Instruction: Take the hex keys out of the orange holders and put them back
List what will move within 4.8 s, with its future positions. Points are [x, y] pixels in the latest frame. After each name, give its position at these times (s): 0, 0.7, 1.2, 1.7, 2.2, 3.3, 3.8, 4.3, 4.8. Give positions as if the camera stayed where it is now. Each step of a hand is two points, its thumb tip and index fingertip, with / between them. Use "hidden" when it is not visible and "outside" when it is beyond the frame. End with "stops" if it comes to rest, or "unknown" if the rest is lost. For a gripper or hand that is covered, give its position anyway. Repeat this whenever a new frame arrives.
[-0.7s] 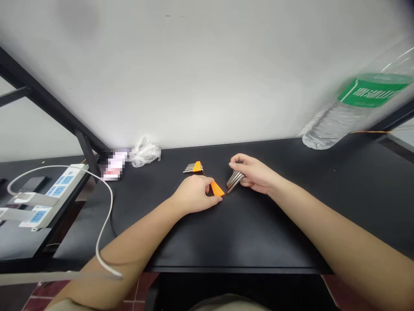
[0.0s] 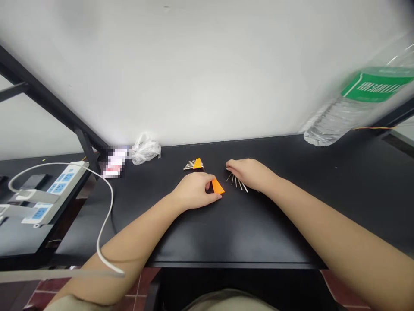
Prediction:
orange hex key holder: [217, 187] [217, 187] [217, 187] [217, 186] [210, 179] stops
bunch of silver hex keys: [236, 180] [243, 178] [237, 179] [232, 178] [229, 178] [227, 175] stops
left hand: [220, 196]/[209, 192] [220, 197]/[209, 192] [220, 197]/[209, 192] [219, 196]/[209, 191] [212, 188]/[203, 185] [212, 187]/[210, 181] [213, 189]/[211, 183] [212, 188]/[216, 173] [215, 188]/[213, 177]
right hand: [231, 170]/[231, 171] [251, 180]/[245, 175] [248, 177]/[235, 169] [242, 180]/[234, 176] [241, 182]/[237, 181] [239, 179]/[230, 180] [239, 182]/[234, 187] [238, 179]/[234, 183] [235, 182]/[230, 185]

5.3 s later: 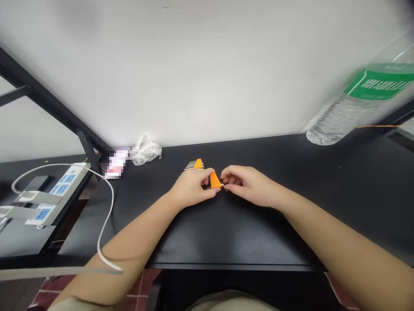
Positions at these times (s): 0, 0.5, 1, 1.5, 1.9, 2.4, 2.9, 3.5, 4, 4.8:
bunch of silver hex keys: [227, 176] [227, 176] [227, 176] [227, 176] [229, 175] [230, 174] [226, 176] [219, 187] [229, 172] [224, 176]
left hand: [217, 190]/[211, 186] [217, 192]/[211, 185] [216, 191]/[208, 186] [216, 193]/[209, 188] [217, 192]/[211, 188] [216, 192]/[211, 187] [216, 192]/[211, 186] [218, 195]/[214, 189] [217, 187]/[216, 178] [218, 187]/[218, 180]
right hand: [229, 185]/[224, 183] [241, 184]/[242, 188] [238, 181]/[239, 185] [235, 184]/[232, 188] [232, 190]/[223, 186] [241, 179]/[243, 183] [237, 182]/[236, 186] [228, 186]/[223, 187] [240, 176]/[241, 179] [235, 178]/[230, 183]

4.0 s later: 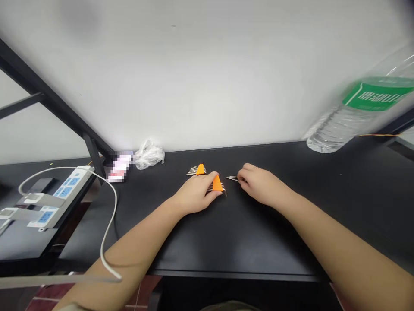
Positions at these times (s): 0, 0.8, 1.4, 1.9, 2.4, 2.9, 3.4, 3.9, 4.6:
bunch of silver hex keys: [232, 178] [228, 181] [227, 181] [224, 189] [234, 177] [235, 179] [229, 180] [224, 188] [219, 191]
left hand: [221, 192]/[220, 183] [221, 193]/[221, 185] [220, 194]/[222, 183] [225, 197]/[222, 189] [223, 195]/[223, 182] [223, 194]/[223, 181] [221, 194]/[223, 179] [226, 196]/[226, 183] [228, 201]/[227, 186]
right hand: [243, 182]/[243, 185] [238, 184]/[233, 188] [239, 182]/[233, 186] [230, 188]/[226, 187] [244, 178]/[240, 179] [247, 187]/[248, 190] [241, 184]/[236, 188] [232, 183]/[226, 186] [237, 178]/[239, 178]

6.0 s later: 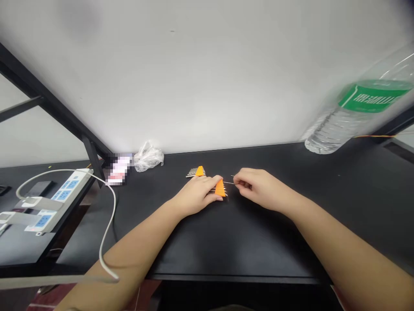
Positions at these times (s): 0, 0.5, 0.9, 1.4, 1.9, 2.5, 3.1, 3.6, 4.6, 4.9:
orange hex key holder: [220, 188] [220, 189] [226, 193] [221, 189] [221, 189] [226, 197] [238, 180] [244, 176] stops
bunch of silver hex keys: [216, 190] [217, 191] [221, 195] [217, 191] [217, 191] [221, 198] [229, 179] [236, 177] hidden hidden
orange hex key holder: [200, 171] [200, 171] [200, 171] [200, 171] [200, 171] [200, 171] [200, 171] [201, 175] [213, 182] [216, 187]
bunch of silver hex keys: [192, 173] [192, 173] [192, 173] [192, 173] [192, 173] [192, 173] [199, 175] [204, 177] [209, 183] [211, 188]
left hand: [224, 199]/[224, 183] [226, 201]/[226, 184] [230, 206]/[232, 187] [225, 200]/[226, 181] [225, 200]/[225, 181] [230, 209]/[234, 187] [210, 183]/[210, 163] [203, 182]/[204, 164] [218, 193]/[219, 174] [222, 201]/[221, 180]
right hand: [242, 187]/[241, 190] [238, 186]/[231, 189] [232, 179]/[237, 184] [248, 188]/[248, 191] [242, 188]/[240, 191] [233, 187]/[233, 186] [236, 182]/[233, 178] [242, 178]/[238, 170] [230, 186]/[224, 176] [222, 194]/[220, 182]

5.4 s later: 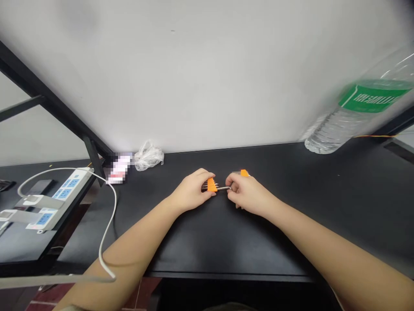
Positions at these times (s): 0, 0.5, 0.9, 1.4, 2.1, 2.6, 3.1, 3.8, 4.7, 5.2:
orange hex key holder: [245, 174] [245, 174] [245, 174] [245, 174] [248, 169] [253, 171] stops
bunch of silver hex keys: hidden hidden hidden [236, 175] [239, 169] [245, 170] stops
orange hex key holder: [212, 185] [211, 183] [215, 185] [210, 182] [213, 184] [216, 186] [220, 188] [224, 189] [221, 193] [218, 188]
bunch of silver hex keys: [206, 186] [205, 184] [209, 186] [205, 183] [207, 185] [210, 185] [214, 188] [227, 187] [229, 189] [226, 183]
large silver hex key: [223, 188] [227, 196] stops
silver hex key: hidden hidden [222, 184] [228, 192] [228, 198] stops
left hand: [215, 194]/[218, 179] [215, 193]/[216, 176] [219, 194]/[220, 178] [213, 191]/[215, 176] [215, 193]/[218, 176] [219, 196]/[220, 170] [225, 200]/[226, 173] [228, 201]/[229, 182] [227, 205]/[227, 191] [223, 200]/[218, 191]
right hand: [232, 195]/[228, 190] [234, 190]/[235, 188] [233, 192]/[227, 187] [239, 195]/[240, 194] [252, 173]/[243, 170] [245, 169]/[242, 161] [227, 188]/[223, 180] [228, 184]/[229, 180] [230, 193]/[235, 199] [229, 182]/[233, 190]

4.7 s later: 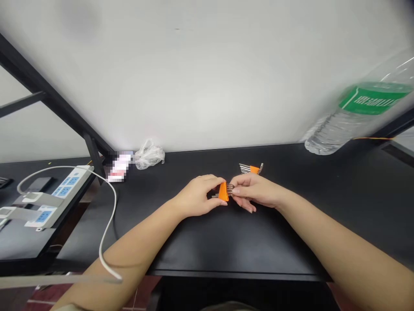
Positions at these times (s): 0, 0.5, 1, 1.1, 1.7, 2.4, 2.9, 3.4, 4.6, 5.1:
orange hex key holder: [223, 192] [219, 187] [210, 182] [211, 183] [211, 183] [211, 183] [211, 182] [210, 180] [215, 185] [212, 185]
bunch of silver hex keys: [230, 188] [227, 182] [232, 185] [232, 185] [233, 186] [231, 189] [228, 197] [226, 194] stops
large silver hex key: [229, 196] [229, 196] [229, 196] [229, 196] [229, 196] [229, 196] [227, 200] [228, 201] [221, 193] [220, 192]
left hand: [228, 204]/[228, 190] [224, 199]/[219, 190] [215, 191]/[210, 185] [215, 191]/[210, 185] [215, 192]/[210, 186] [216, 191]/[210, 186] [215, 191]/[210, 184] [213, 189]/[212, 179] [218, 195]/[217, 187] [213, 194]/[216, 186]
right hand: [232, 192]/[236, 198] [230, 181]/[234, 189] [233, 177]/[241, 188] [234, 179]/[242, 188] [239, 179]/[251, 189] [236, 191]/[234, 188] [237, 201]/[235, 199] [239, 202]/[240, 206] [234, 196]/[234, 198] [241, 199]/[240, 202]

